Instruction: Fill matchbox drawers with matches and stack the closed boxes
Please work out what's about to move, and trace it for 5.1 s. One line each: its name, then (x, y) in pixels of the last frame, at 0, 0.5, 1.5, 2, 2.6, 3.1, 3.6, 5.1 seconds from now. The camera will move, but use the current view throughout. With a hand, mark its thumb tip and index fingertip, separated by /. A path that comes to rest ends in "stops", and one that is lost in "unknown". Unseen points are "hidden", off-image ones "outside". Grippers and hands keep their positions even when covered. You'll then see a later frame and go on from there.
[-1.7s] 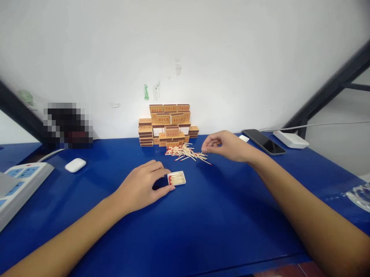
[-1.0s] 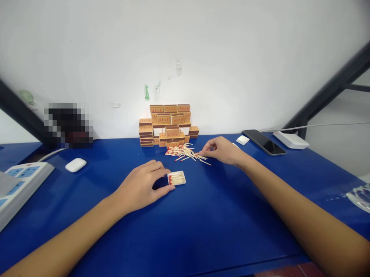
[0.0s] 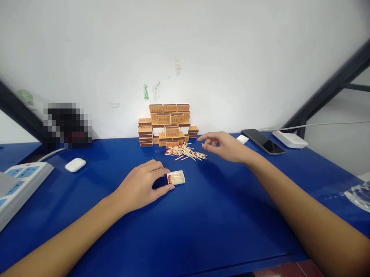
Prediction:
small bunch of red-tipped matches: hidden (201, 155) (203, 157) (204, 158) (204, 159) (203, 160) (204, 161) (179, 181)
right hand: (202, 147)/(198, 144) (197, 152)/(204, 153) (205, 159)/(208, 158) (205, 161)/(209, 161) (205, 159)/(209, 161) (204, 162)/(209, 163) (206, 164)/(208, 165) (185, 188)/(186, 186)

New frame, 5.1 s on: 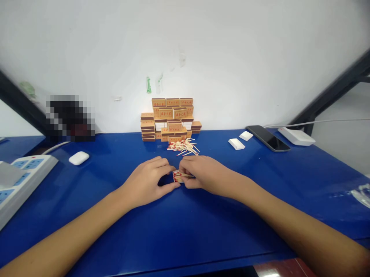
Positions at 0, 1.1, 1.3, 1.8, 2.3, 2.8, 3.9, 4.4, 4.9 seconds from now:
right hand: (187, 182)/(188, 180) (185, 174)/(187, 177) (185, 174)/(188, 177) (177, 180)/(175, 181) (182, 176)/(174, 181) (189, 178)/(181, 186) (191, 169)/(177, 172) (180, 174)/(183, 176) (190, 161)/(190, 165)

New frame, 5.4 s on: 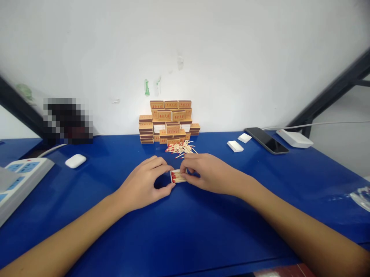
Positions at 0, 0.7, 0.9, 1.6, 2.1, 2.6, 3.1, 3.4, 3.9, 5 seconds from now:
right hand: (185, 174)/(185, 177) (185, 174)/(184, 178) (186, 174)/(178, 176) (187, 173)/(183, 176) (183, 175)/(183, 176) (183, 178)/(184, 177) (183, 176)/(186, 179) (185, 176)/(187, 180) (204, 158)/(206, 160) (198, 166)/(204, 167)

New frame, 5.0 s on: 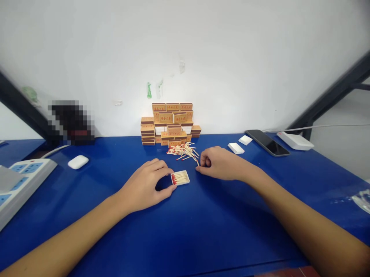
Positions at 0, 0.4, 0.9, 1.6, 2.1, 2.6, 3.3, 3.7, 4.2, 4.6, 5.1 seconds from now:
a few red-tipped matches: hidden hidden (196, 158) (196, 159) (195, 162) (195, 163) (181, 179) hidden hidden hidden hidden
right hand: (199, 168)/(205, 168) (206, 164)/(207, 165) (197, 159)/(202, 163) (200, 156)/(202, 160) (197, 160)/(202, 164) (198, 165)/(201, 168) (182, 178)/(185, 179) (183, 177)/(186, 178) (191, 159)/(191, 161) (185, 161)/(184, 161) (185, 166)/(187, 167)

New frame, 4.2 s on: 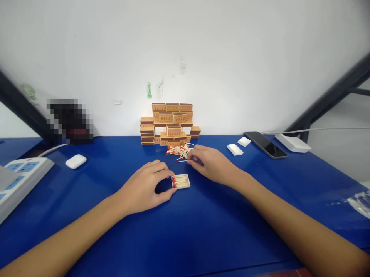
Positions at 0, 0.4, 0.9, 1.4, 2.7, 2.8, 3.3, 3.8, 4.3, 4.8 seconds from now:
a few red-tipped matches: hidden hidden hidden hidden (186, 156) (184, 156) (187, 155) (188, 163) (179, 180) (179, 179)
right hand: (190, 160)/(190, 162) (184, 161)/(183, 161) (184, 166)/(186, 168) (185, 167)/(188, 171) (183, 155)/(191, 157) (181, 155)/(190, 158) (190, 158)/(192, 161) (189, 164)/(195, 167) (182, 179)/(183, 181) (180, 179)/(181, 181)

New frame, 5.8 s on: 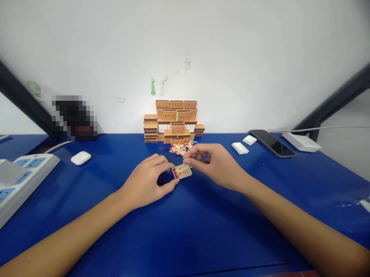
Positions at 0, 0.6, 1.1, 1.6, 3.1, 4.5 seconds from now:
right hand: (185, 160)/(185, 163) (188, 154)/(187, 155) (191, 160)/(190, 160) (191, 162)/(191, 166) (197, 161)/(197, 164) (191, 157)/(198, 158)

